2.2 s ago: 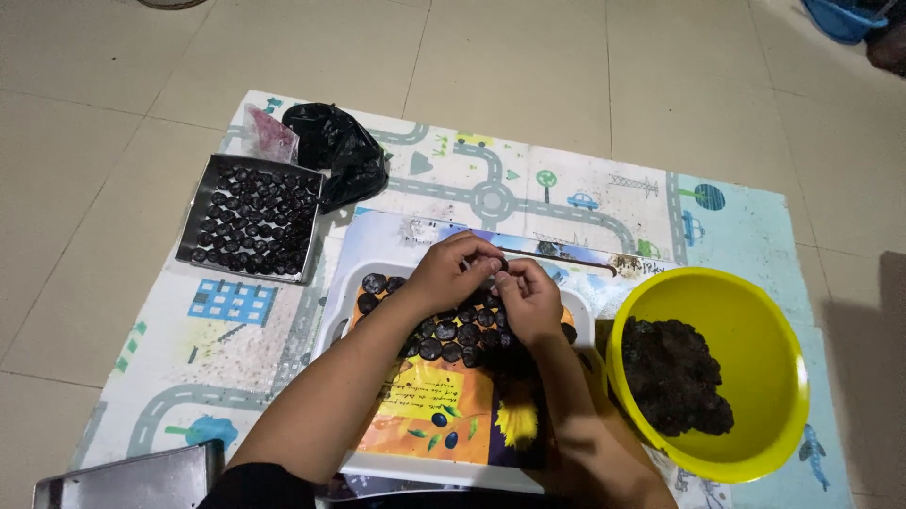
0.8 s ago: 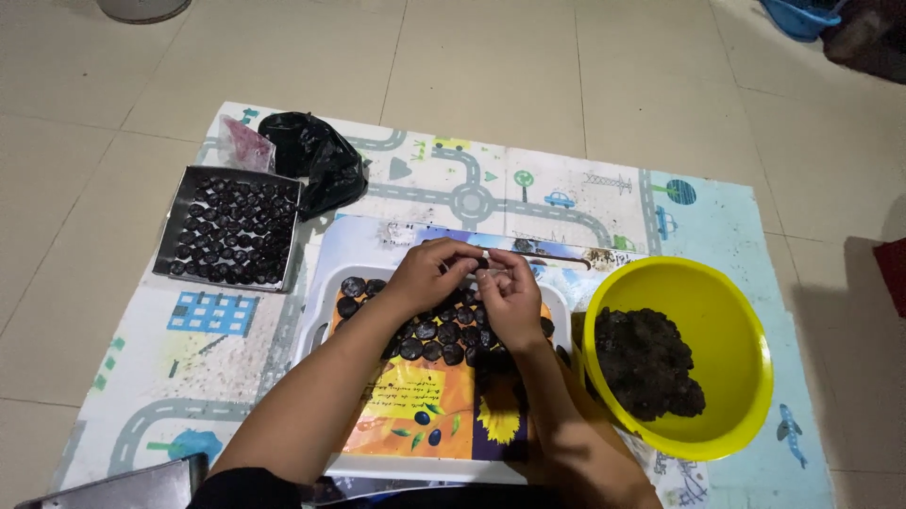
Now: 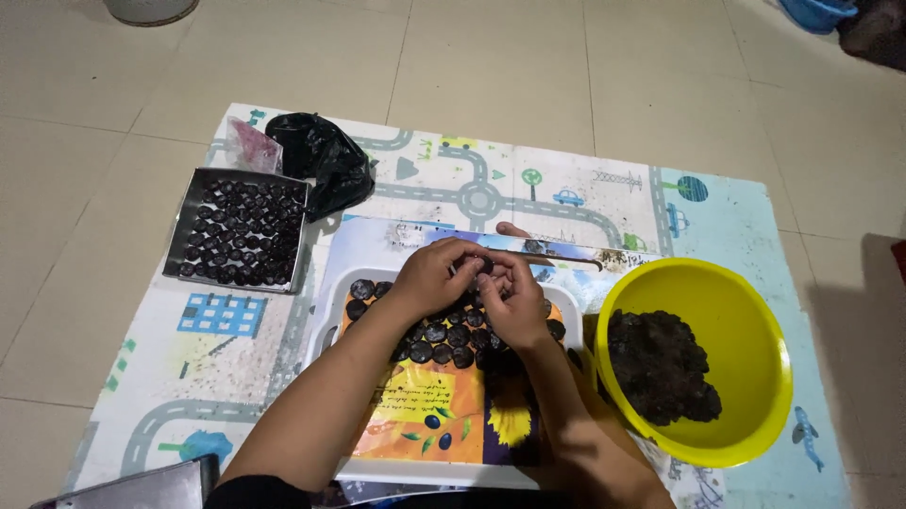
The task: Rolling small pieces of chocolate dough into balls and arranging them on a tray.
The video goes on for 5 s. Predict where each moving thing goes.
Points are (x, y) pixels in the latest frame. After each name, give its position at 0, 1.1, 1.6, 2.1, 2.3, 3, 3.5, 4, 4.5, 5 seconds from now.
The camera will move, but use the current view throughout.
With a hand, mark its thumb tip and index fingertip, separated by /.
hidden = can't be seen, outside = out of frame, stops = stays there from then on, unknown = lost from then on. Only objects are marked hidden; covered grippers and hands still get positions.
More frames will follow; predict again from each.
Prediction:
left hand: (475, 265)/(483, 255) (476, 263)/(473, 259) (476, 266)/(481, 255) (477, 267)/(480, 255) (478, 265)/(482, 256) (480, 266)/(482, 255) (466, 260)/(470, 249) (466, 263)/(469, 255) (385, 186)/(444, 177) (438, 274)/(428, 247)
right hand: (485, 277)/(491, 256) (490, 278)/(497, 255) (491, 276)/(497, 256) (495, 273)/(498, 256) (494, 276)/(497, 260) (496, 272)/(499, 263) (477, 355)/(468, 339) (510, 421)/(499, 403) (529, 419)/(524, 391) (538, 402)/(545, 385)

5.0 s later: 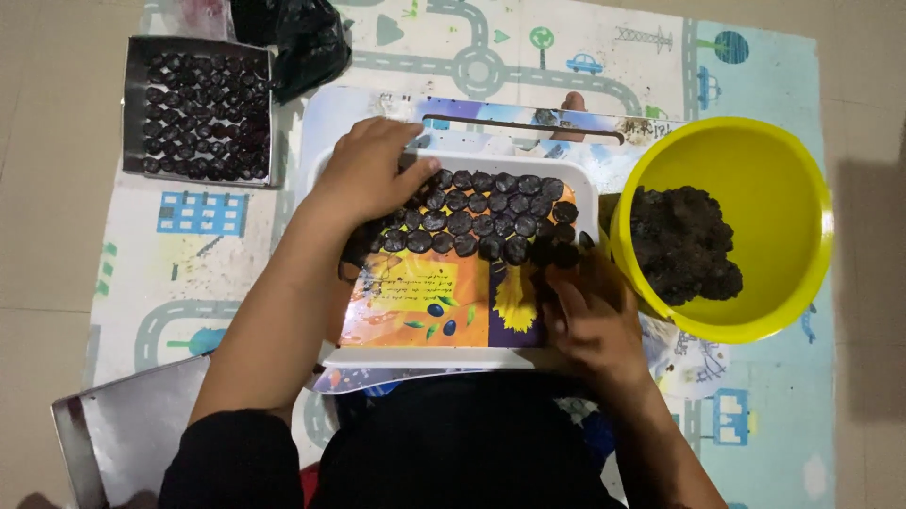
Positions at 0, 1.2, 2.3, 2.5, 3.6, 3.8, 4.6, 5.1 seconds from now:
left hand: (432, 164)/(419, 131) (413, 134)/(411, 126) (408, 143)/(408, 137) stops
right hand: (548, 307)/(556, 288) (368, 335)/(357, 277) (687, 277)/(700, 205) (693, 264)/(682, 215) (696, 235)/(686, 217) (696, 238)/(686, 215) (708, 248)/(684, 222) (699, 253)/(698, 242)

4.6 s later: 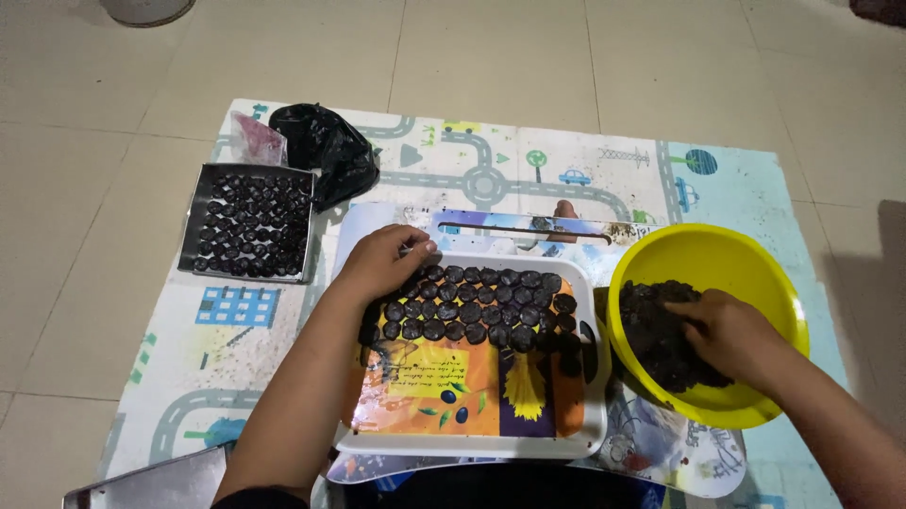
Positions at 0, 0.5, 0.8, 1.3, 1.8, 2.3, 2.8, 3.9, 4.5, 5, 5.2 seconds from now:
left hand: (426, 249)/(423, 242) (427, 251)/(423, 247) (427, 251)/(423, 246) (427, 251)/(423, 245) (425, 252)/(422, 241) (423, 247)/(417, 224) (454, 259)/(453, 236) (467, 320)/(472, 284) (474, 342)/(470, 299) (476, 331)/(474, 290) (474, 335)/(468, 294)
right hand: (693, 332)/(669, 310) (687, 337)/(684, 328) (690, 340)/(685, 330) (704, 332)/(690, 316) (706, 316)/(698, 295) (705, 317)/(698, 301) (673, 307)/(674, 278) (475, 328)/(473, 302) (474, 353)/(470, 326) (461, 364)/(463, 318) (462, 365)/(467, 341)

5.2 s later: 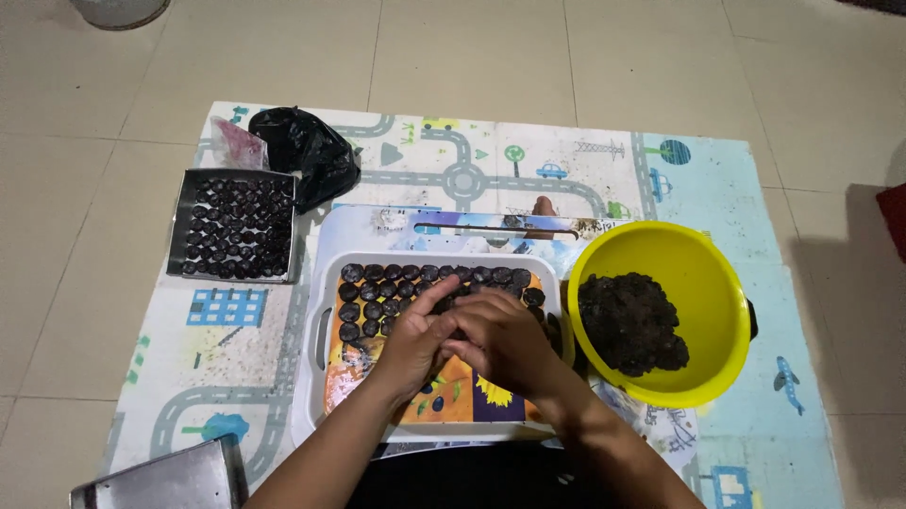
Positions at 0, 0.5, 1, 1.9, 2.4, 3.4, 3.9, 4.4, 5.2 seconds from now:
left hand: (453, 318)/(450, 282) (463, 341)/(451, 276) (462, 340)/(458, 276) (458, 332)/(452, 282) (463, 334)/(449, 280) (455, 322)/(457, 279) (377, 280)/(465, 268) (413, 279)/(501, 254) (407, 260)/(477, 227)
right hand: (444, 347)/(449, 325) (455, 348)/(443, 323) (450, 349)/(444, 336) (460, 345)/(456, 334) (467, 341)/(455, 313) (455, 340)/(468, 271) (420, 371)/(438, 289) (418, 361)/(440, 249) (380, 399)/(372, 296)

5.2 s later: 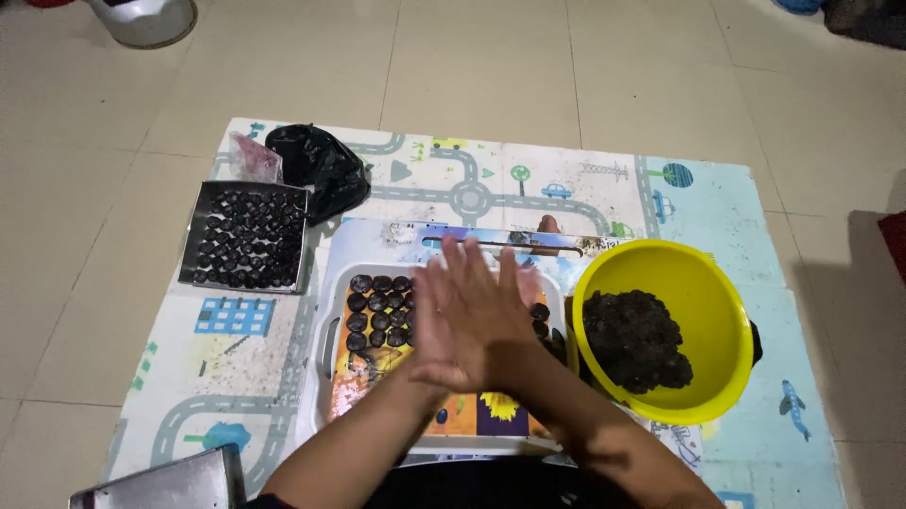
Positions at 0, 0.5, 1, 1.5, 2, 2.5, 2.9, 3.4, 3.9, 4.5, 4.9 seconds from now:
left hand: (418, 272)/(486, 242) (448, 281)/(519, 279) (396, 267)/(493, 243) (447, 270)/(493, 253) (430, 252)/(507, 246) (396, 246)/(447, 246) (402, 256)/(490, 254) (405, 258)/(475, 274) (471, 280)/(475, 267) (472, 289)/(477, 282) (472, 288)/(474, 284)
right hand: (388, 409)/(383, 306) (395, 408)/(377, 297) (402, 367)/(406, 265) (413, 338)/(415, 267) (401, 399)/(376, 293) (406, 370)/(413, 270) (408, 356)/(422, 249) (444, 309)/(438, 262) (485, 286)/(483, 253) (476, 295)/(480, 275) (472, 294)/(472, 274)

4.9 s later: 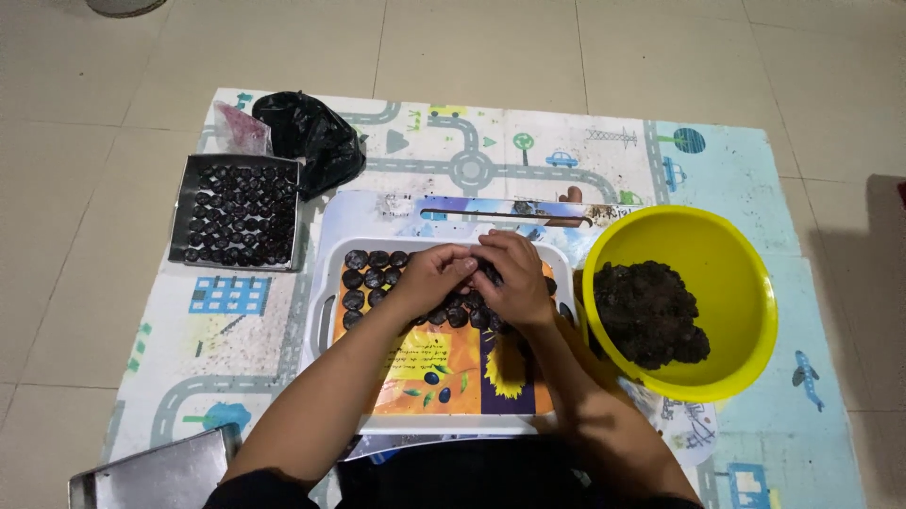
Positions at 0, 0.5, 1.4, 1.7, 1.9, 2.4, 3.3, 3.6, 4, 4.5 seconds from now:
left hand: (472, 263)/(474, 258) (472, 265)/(476, 261) (474, 260)/(476, 274) (473, 264)/(477, 273) (474, 264)/(475, 277) (475, 266)/(475, 279) (476, 269)/(470, 283) (475, 269)/(478, 275) stops

